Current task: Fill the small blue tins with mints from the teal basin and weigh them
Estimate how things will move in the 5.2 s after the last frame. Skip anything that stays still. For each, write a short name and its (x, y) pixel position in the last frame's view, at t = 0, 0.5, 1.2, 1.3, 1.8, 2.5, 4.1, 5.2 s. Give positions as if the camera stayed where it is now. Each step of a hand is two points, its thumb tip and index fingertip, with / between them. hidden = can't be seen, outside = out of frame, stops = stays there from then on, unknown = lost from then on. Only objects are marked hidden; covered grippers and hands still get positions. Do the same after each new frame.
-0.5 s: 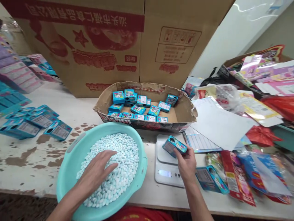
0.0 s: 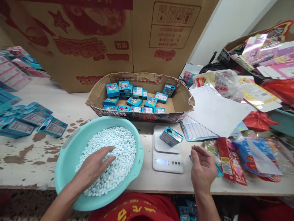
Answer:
small blue mint tin: (171, 137) (171, 137) (173, 146) (169, 152) (143, 147) (142, 143) (28, 149) (28, 149)
small blue mint tin: (217, 169) (217, 169) (217, 169) (217, 169) (217, 169) (217, 169) (176, 139) (173, 137)
left hand: (116, 156)/(117, 149) (127, 143)/(128, 138) (171, 151)/(173, 140) (169, 157)/(169, 141) (113, 135)/(122, 133) (119, 139)/(124, 136) (80, 140)/(81, 137) (102, 154)/(104, 146)
right hand: (192, 149)/(198, 147) (204, 159)/(210, 157) (181, 162)/(196, 150) (165, 158)/(171, 147) (138, 154)/(140, 143) (133, 152)/(135, 142) (176, 140)/(181, 135) (190, 149)/(191, 146)

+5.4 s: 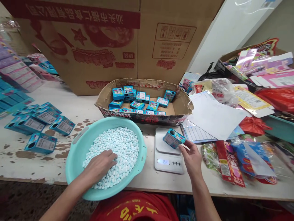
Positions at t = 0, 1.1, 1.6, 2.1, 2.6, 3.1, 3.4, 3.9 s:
small blue mint tin: (174, 139) (60, 138) stops
small blue mint tin: (153, 106) (153, 106) (150, 105) (149, 100) (124, 155) (136, 154) (147, 148) (134, 148)
left hand: (113, 160)/(115, 158) (54, 136)/(50, 134) (59, 137)/(49, 131) (66, 143)/(70, 137) (115, 152)/(122, 140) (115, 152)/(117, 145) (122, 156)/(117, 148) (119, 164)/(119, 162)
right hand: (179, 144)/(183, 139) (149, 99)/(151, 98) (145, 100)/(148, 100) (156, 95)/(152, 95) (119, 151)/(124, 135) (135, 156)/(143, 139) (147, 143)/(153, 134) (134, 141)/(139, 133)

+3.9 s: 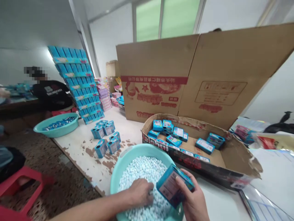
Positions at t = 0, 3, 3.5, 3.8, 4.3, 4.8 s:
small blue mint tin: (175, 185) hidden (168, 176) (168, 175) (163, 176) (155, 177)

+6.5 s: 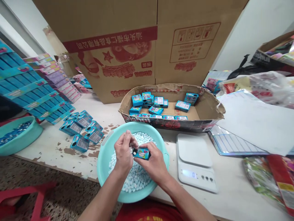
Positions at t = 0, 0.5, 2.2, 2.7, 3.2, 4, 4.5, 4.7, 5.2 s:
small blue mint tin: (141, 153) (139, 156) (202, 146) stops
small blue mint tin: (137, 100) (137, 100) (134, 95) (144, 138) (154, 148) (142, 153) (138, 157) stops
left hand: (130, 132)/(133, 141) (135, 132)/(135, 141) (132, 98)/(131, 96) (137, 140)/(138, 135) (132, 159)/(129, 155) (125, 141)/(122, 143) (124, 133)/(123, 138) (124, 132)/(123, 139) (128, 134)/(127, 139)

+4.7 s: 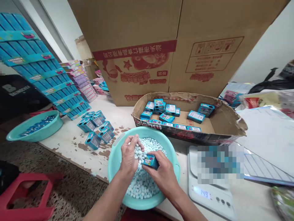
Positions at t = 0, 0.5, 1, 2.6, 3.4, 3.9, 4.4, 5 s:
small blue mint tin: (150, 161) (150, 162) (151, 162) (158, 156) (149, 157) (150, 159) (152, 159) (157, 156)
left hand: (139, 134)/(137, 141) (142, 137)/(141, 141) (143, 138)/(144, 142) unknown
right hand: (145, 166)/(147, 156) (146, 166)/(147, 156) (147, 167)/(149, 156) (156, 157)/(160, 151) (145, 162)/(147, 154) (146, 162)/(148, 153) (148, 163)/(149, 154) (155, 160)/(159, 152)

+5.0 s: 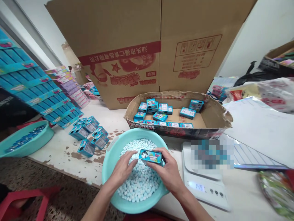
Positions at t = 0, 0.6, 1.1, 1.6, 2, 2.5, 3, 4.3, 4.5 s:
small blue mint tin: (150, 157) (149, 157) (226, 180) (272, 202) (275, 204) stops
left hand: (137, 158)/(139, 153) (142, 150)/(142, 141) (143, 167)/(144, 160) (144, 171)/(145, 164) (142, 174)/(142, 177) unknown
right hand: (148, 161)/(152, 152) (145, 165)/(152, 153) (224, 179)/(234, 170) (273, 201)/outside (239, 175)/(257, 174) unknown

